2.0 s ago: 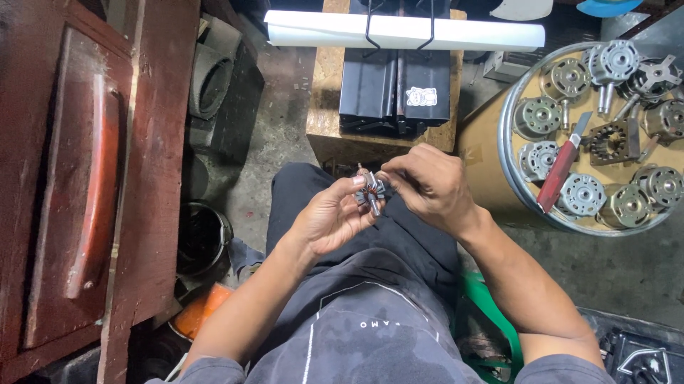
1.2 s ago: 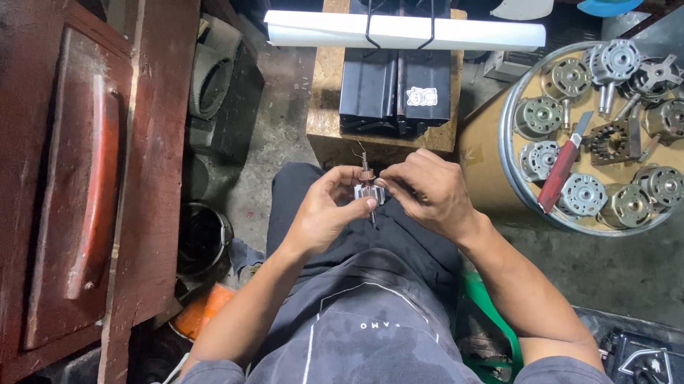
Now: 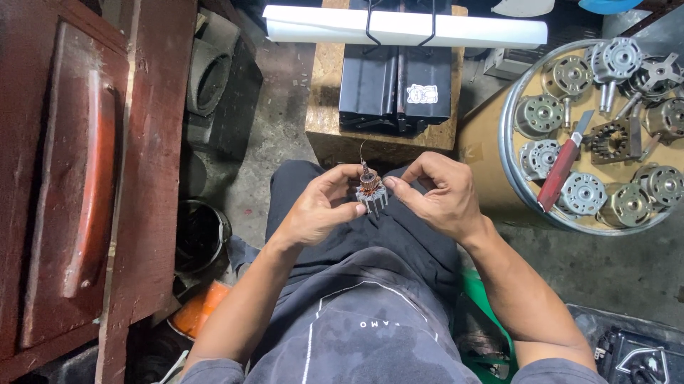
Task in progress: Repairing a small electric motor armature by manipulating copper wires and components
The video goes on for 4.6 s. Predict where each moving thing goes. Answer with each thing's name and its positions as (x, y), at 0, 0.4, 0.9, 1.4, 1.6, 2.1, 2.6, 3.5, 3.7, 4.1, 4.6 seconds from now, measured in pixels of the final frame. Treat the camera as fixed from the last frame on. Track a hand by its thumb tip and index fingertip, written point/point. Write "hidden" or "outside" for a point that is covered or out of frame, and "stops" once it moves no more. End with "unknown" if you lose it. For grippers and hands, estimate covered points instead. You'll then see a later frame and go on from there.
small motor armature with copper wire: (372, 195) (371, 196) (367, 198) (360, 180) (359, 175) (361, 176) (363, 187) (369, 198) stops
left hand: (368, 212)/(370, 173) (364, 211)/(368, 175) (358, 211)/(368, 175) (345, 189)/(363, 158) (345, 184)/(365, 159) (343, 183)/(363, 167) (351, 181)/(363, 174) (361, 189)/(367, 187) (363, 193)/(366, 190) (373, 207)/(375, 185) (365, 210)/(372, 174)
right hand: (390, 180)/(405, 187) (395, 179)/(409, 187) (392, 182)/(406, 190) (384, 183)/(397, 192) (383, 189)/(390, 191) (384, 191)/(381, 190) (376, 188)/(376, 187) (378, 174)/(383, 172) (379, 173)/(383, 172) (380, 176)/(384, 174) (386, 182)/(401, 184)

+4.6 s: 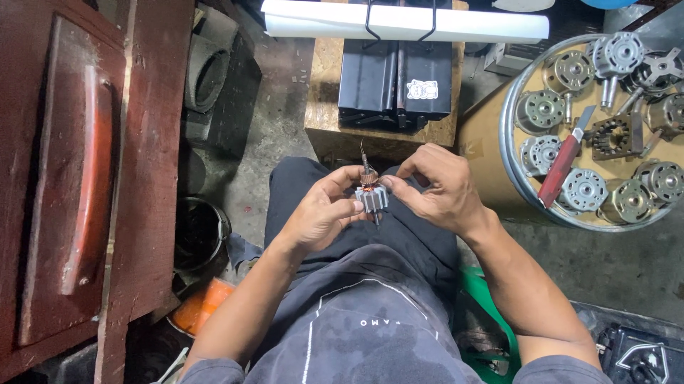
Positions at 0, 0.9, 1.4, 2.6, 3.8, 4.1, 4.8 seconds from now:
small motor armature with copper wire: (372, 196) (370, 200) (357, 180) (362, 185) (371, 194) (371, 194) (368, 198)
left hand: (365, 206)/(372, 170) (360, 211)/(373, 177) (344, 190)/(361, 157) (354, 176)/(363, 172) (371, 202)/(371, 175) (364, 203)/(369, 165) (358, 209)/(370, 176)
right hand: (386, 178)/(402, 181) (394, 181)/(408, 190) (390, 186)/(391, 187) (375, 183)/(376, 183) (382, 171)/(385, 172) (386, 173)/(396, 176) (392, 178)/(405, 186)

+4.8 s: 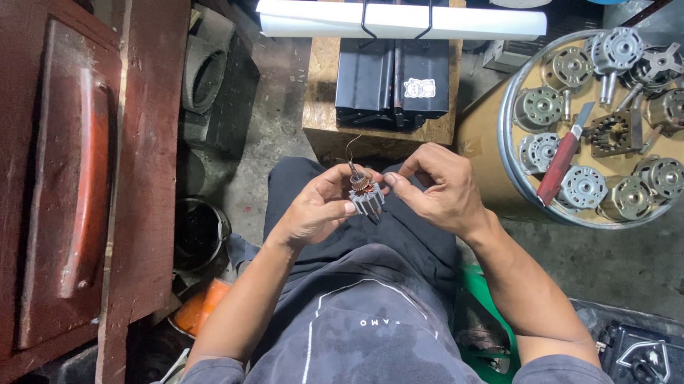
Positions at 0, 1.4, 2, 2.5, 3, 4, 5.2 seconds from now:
small motor armature with copper wire: (366, 197) (354, 174) (354, 172) (358, 183) (364, 192) (368, 194) (356, 190)
left hand: (356, 208)/(367, 174) (342, 185)/(358, 154) (339, 178)/(362, 159) (353, 179)/(356, 179) (360, 187)/(360, 184) (356, 204)/(367, 171) (343, 199)/(362, 165)
right hand: (390, 177)/(402, 184) (380, 185)/(390, 191) (376, 193)/(374, 188) (375, 187)/(373, 186) (375, 172)/(377, 169) (389, 173)/(400, 177) (394, 175)/(405, 182)

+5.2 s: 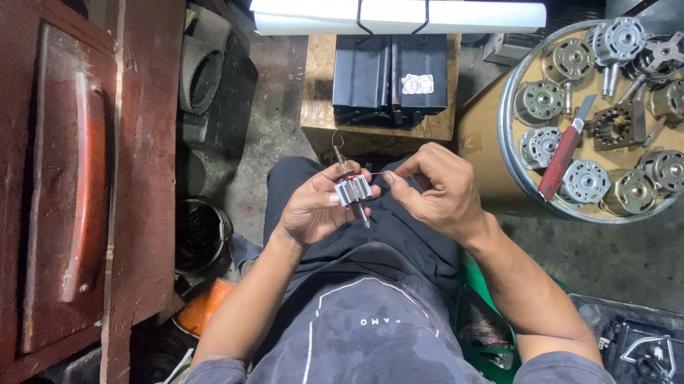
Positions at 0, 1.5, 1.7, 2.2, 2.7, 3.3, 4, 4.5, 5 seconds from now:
small motor armature with copper wire: (352, 189) (347, 170) (348, 169) (351, 176) (356, 186) (358, 188) (362, 193) stops
left hand: (338, 198)/(357, 163) (331, 184)/(354, 155) (332, 180)/(355, 158) (337, 175)/(355, 167) (350, 178)/(354, 175) (353, 181)/(357, 176) (365, 204)/(364, 174) (359, 206)/(364, 168) (354, 208)/(361, 173)
right hand: (389, 172)/(400, 179) (370, 197)/(371, 196) (371, 196)/(368, 193) (371, 186)/(364, 184) (365, 177)/(366, 174) (369, 170)/(371, 168) (371, 172)/(376, 172) (380, 170)/(391, 174) (382, 172)/(394, 176)

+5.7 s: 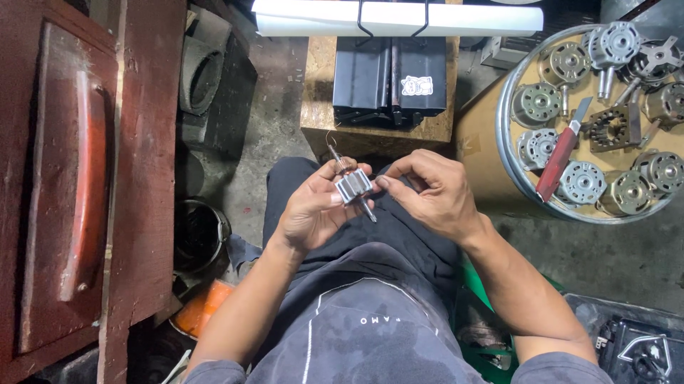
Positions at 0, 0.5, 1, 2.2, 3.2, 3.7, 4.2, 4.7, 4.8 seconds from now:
small motor armature with copper wire: (353, 186) (350, 175) (355, 172) (360, 186) (364, 189) (366, 193) (364, 195) (355, 189) (353, 185)
left hand: (342, 197)/(353, 160) (337, 188)/(352, 155) (341, 182)/(354, 163) (357, 185)/(356, 179) (367, 203)/(363, 167) (360, 205)/(362, 168) (355, 208)/(361, 172) (342, 200)/(355, 162) (340, 195)/(356, 159)
right hand: (382, 179)/(389, 182) (380, 190)/(375, 187) (380, 185)/(371, 181) (375, 165)/(378, 166) (381, 172)/(390, 176) (388, 173)/(400, 180) (390, 174)/(402, 180) (387, 179)/(397, 184) (388, 178)/(395, 183)

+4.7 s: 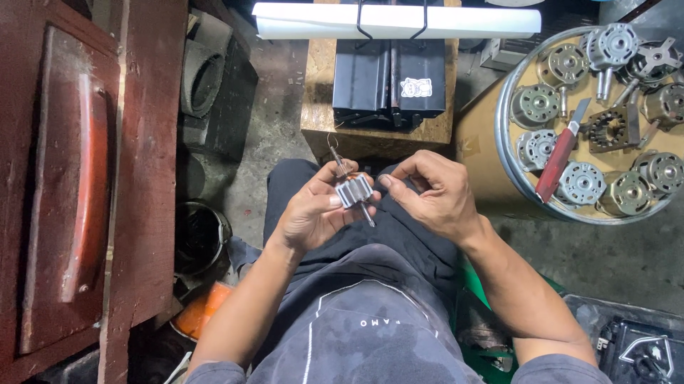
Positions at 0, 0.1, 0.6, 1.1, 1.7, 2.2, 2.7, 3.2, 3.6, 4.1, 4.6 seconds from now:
small motor armature with copper wire: (353, 190) (351, 186) (348, 175) (352, 173) (354, 183) (359, 189) (362, 191) (362, 194) (361, 196) (349, 182) (350, 175)
left hand: (340, 200)/(353, 163) (338, 196)/(354, 160) (335, 187)/(354, 153) (336, 181)/(352, 159) (348, 179)/(348, 177) (356, 187)/(355, 178) (365, 206)/(359, 172) (357, 210)/(358, 170) (353, 211)/(357, 174) (336, 194)/(349, 158) (335, 189)/(354, 160)
right hand: (384, 180)/(395, 184) (386, 179)/(392, 184) (380, 192)/(379, 190) (379, 188)/(369, 185) (370, 184)/(367, 179) (370, 174)/(371, 173) (374, 172)/(381, 173) (381, 176)/(390, 179) (382, 179)/(394, 181) (379, 187)/(380, 186) (377, 191)/(372, 188)

